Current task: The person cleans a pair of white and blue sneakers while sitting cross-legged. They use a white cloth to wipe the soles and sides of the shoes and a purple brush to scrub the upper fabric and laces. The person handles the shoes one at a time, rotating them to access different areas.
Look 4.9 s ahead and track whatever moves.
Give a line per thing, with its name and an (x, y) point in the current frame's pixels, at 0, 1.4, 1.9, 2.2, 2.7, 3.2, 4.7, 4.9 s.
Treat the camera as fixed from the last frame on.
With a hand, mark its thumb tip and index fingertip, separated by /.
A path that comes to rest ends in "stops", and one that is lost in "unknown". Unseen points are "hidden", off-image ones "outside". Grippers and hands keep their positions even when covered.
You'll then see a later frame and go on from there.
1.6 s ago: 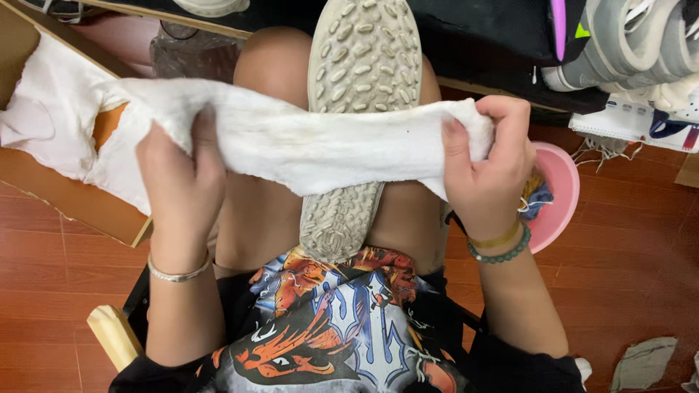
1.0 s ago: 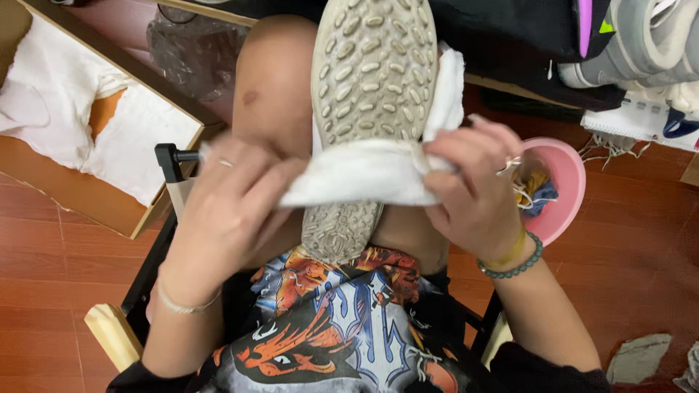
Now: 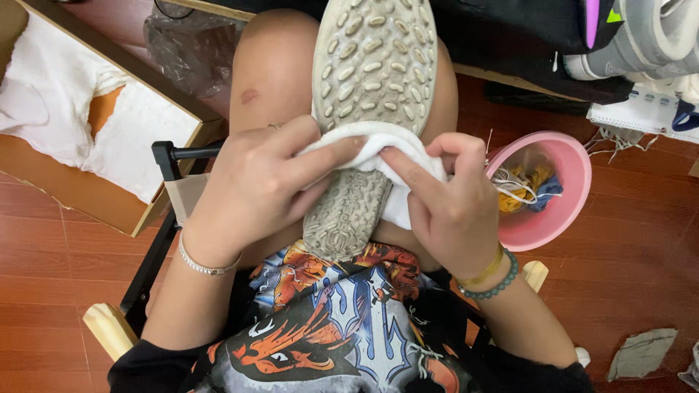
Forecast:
white cleaning cloth: (382, 153) (409, 135) (567, 213) (449, 143) (455, 95) (317, 162) (379, 132) (311, 156)
white and blue sneaker: (366, 115) (329, 130) (382, 132) (343, 158) (350, 118) (373, 73) (365, 80) (375, 79)
left hand: (328, 174)/(361, 140) (301, 269)/(233, 143) (307, 273)/(251, 212) (284, 252)/(250, 190) (321, 197)/(258, 118) (322, 168)/(271, 102) (333, 174)/(274, 110) (333, 170)/(248, 88)
right hand: (422, 185)/(391, 152) (431, 155)/(415, 137) (526, 160)/(533, 113) (472, 152)/(459, 94) (440, 103)/(485, 59) (313, 211)/(299, 177) (341, 145)/(355, 114) (316, 176)/(308, 140)

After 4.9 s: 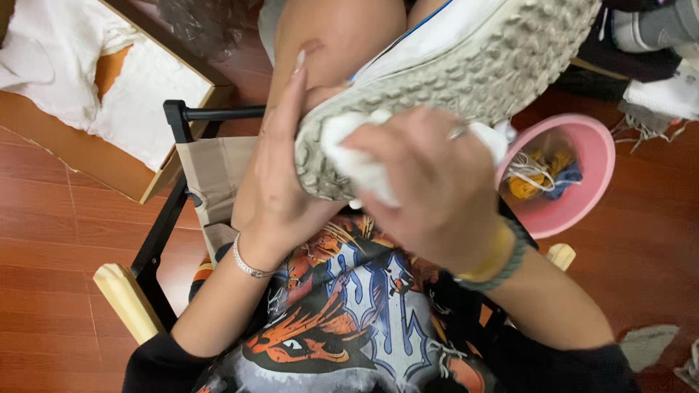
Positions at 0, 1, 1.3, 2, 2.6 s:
white cleaning cloth: (360, 155) (406, 167) (361, 142) (530, 184) (506, 139)
white and blue sneaker: (448, 76) (468, 75) (476, 77) (443, 109) (430, 110)
left hand: (372, 167)/(299, 76) (375, 171)/(314, 83) (372, 164)/(327, 95) (371, 163)/(320, 89) (371, 162)/(321, 97)
right hand: (361, 176)/(361, 140) (393, 173)/(396, 129) (380, 157)/(375, 117) (508, 163)/(534, 143) (498, 120)/(518, 102)

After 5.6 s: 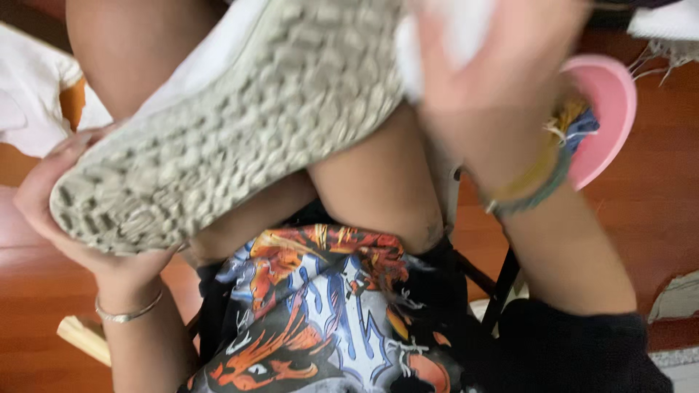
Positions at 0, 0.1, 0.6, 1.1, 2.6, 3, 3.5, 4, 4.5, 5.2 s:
white cleaning cloth: (442, 38) (337, 117) (406, 154) (413, 81) (392, 76) (342, 131) (300, 173) (410, 134) (320, 164) (335, 227)
white and blue sneaker: (257, 126) (246, 132) (229, 135) (238, 144) (273, 135) (283, 118) (329, 95) (306, 118) (314, 113) (305, 73)
left hand: (198, 202)/(77, 168) (183, 217)/(59, 171) (169, 227)/(70, 167) (187, 225)/(90, 172) (210, 214)/(113, 165) (265, 204)/(146, 166) (263, 181)/(196, 149) (280, 190)/(172, 140) (284, 181)/(189, 145) (311, 207)/(137, 173)
right hand: (438, 25)/outside (382, 110)/(381, 84) (409, 150)/(417, 126) (423, 101)/(407, 66) (388, 99)/(384, 48) (298, 148)/(258, 117) (227, 221)/(203, 198) (389, 162)/(418, 95) (328, 144)/(296, 110) (358, 245)/(364, 112)

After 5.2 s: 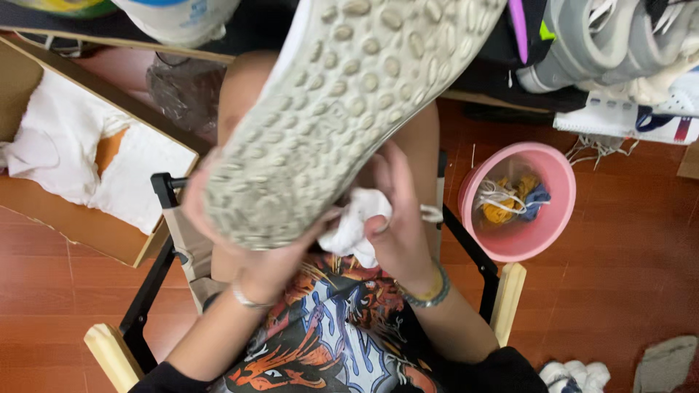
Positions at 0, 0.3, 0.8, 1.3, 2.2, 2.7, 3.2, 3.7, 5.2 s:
white cleaning cloth: (358, 224) (367, 208) (397, 191) (431, 186) (402, 192) (406, 233) (363, 277) (457, 250) outside
white and blue sneaker: (344, 109) (365, 78) (373, 71) (408, 79) (403, 70) (392, 66) (349, 104) (357, 99) (349, 98)
white and blue sneaker: (178, 17) (178, 17) (178, 17) (249, 38) (279, 71) (255, 85) (244, 106) (250, 94) (245, 102)
left hand: (334, 215)/(210, 173) (351, 199)/(280, 131) (178, 53)/outside (146, 80)/(109, 17) (233, 127)/(241, 92) (216, 206)/(99, 216) (308, 230)/(339, 209) (314, 224)/(353, 183) (326, 261)/(330, 212)
right hand: (382, 229)/(380, 141) (355, 165)/(362, 115) (379, 166)/(381, 109) (405, 187)/(413, 124) (383, 190)/(407, 129) (363, 222)/(411, 161) (341, 241)/(361, 185) (481, 205)/(474, 144) outside

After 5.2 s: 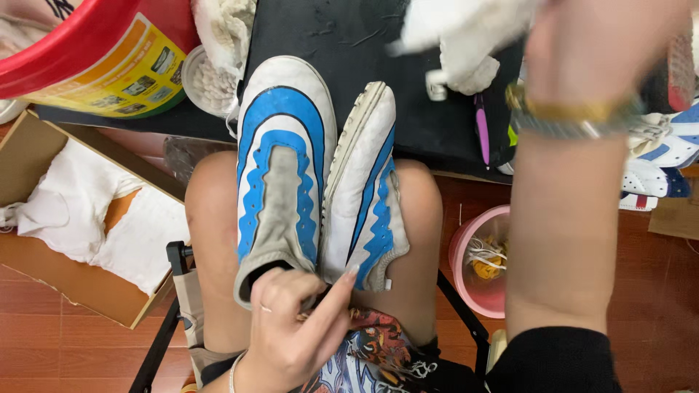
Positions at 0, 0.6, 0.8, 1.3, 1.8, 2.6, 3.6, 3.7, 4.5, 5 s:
white cleaning cloth: (470, 24) (417, 250) (391, 250) (404, 241) (373, 12) (469, 6) stops
white and blue sneaker: (366, 186) (367, 165) (367, 165) (345, 160) (350, 217) (358, 208) (398, 105) (425, 102) (440, 55) (440, 55)
white and blue sneaker: (282, 180) (282, 200) (282, 200) (282, 200) (282, 200) (277, 190) (288, 92) (298, 87) (324, 62) (324, 62)
left hand: (344, 307)/(351, 268) (447, 308)/(448, 260) (405, 280)/(414, 252) (384, 282)/(364, 209) (367, 319)/(371, 277) (296, 318)/(309, 257) (298, 226)/(325, 184) (312, 216)/(338, 176) (267, 196)/(239, 137) (333, 126)/(313, 65)
right hand: outside (441, 276)/(457, 238) (437, 313)/(447, 256) (430, 259)/(469, 215) (401, 36)/outside (441, 133)/(450, 112) (393, 124)/(388, 94) (440, 109)/(440, 76) (306, 54)/outside (462, 149)/(523, 77)

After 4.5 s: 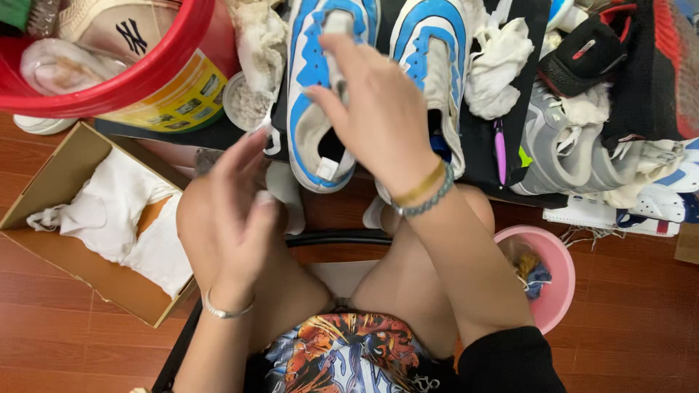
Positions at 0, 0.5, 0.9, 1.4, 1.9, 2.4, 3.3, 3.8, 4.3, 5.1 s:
white and blue sneaker: (431, 76) (431, 76) (425, 115) (434, 132) (443, 144) (397, 109) (386, 121) stops
white and blue sneaker: (322, 82) (322, 82) (329, 96) (328, 119) (334, 135) (294, 128) (300, 169) (295, 170) (305, 176) (310, 182)
purple brush: (499, 147) (499, 147) (499, 147) (499, 147) (499, 147) (499, 147) (577, 115) (380, 211) (416, 201) (455, 226)
left hand: (278, 198)/(256, 146) (339, 137)/(322, 84) (294, 192)/(283, 109) (321, 187)/(287, 147) (304, 179)/(279, 145) (257, 196)/(241, 160) (247, 227)/(229, 187) (259, 231)/(246, 194) (278, 245)/(272, 214) (281, 246)/(270, 215)
right hand: (315, 75)/(326, 20) (456, 160)/(510, 95) (430, 209)/(456, 150) (417, 203)/(447, 174) (425, 208)/(436, 191) (407, 151)/(420, 115) (552, 159)/(569, 135) (401, 224)/(397, 204) (422, 239)/(425, 221) (434, 237)/(446, 220)

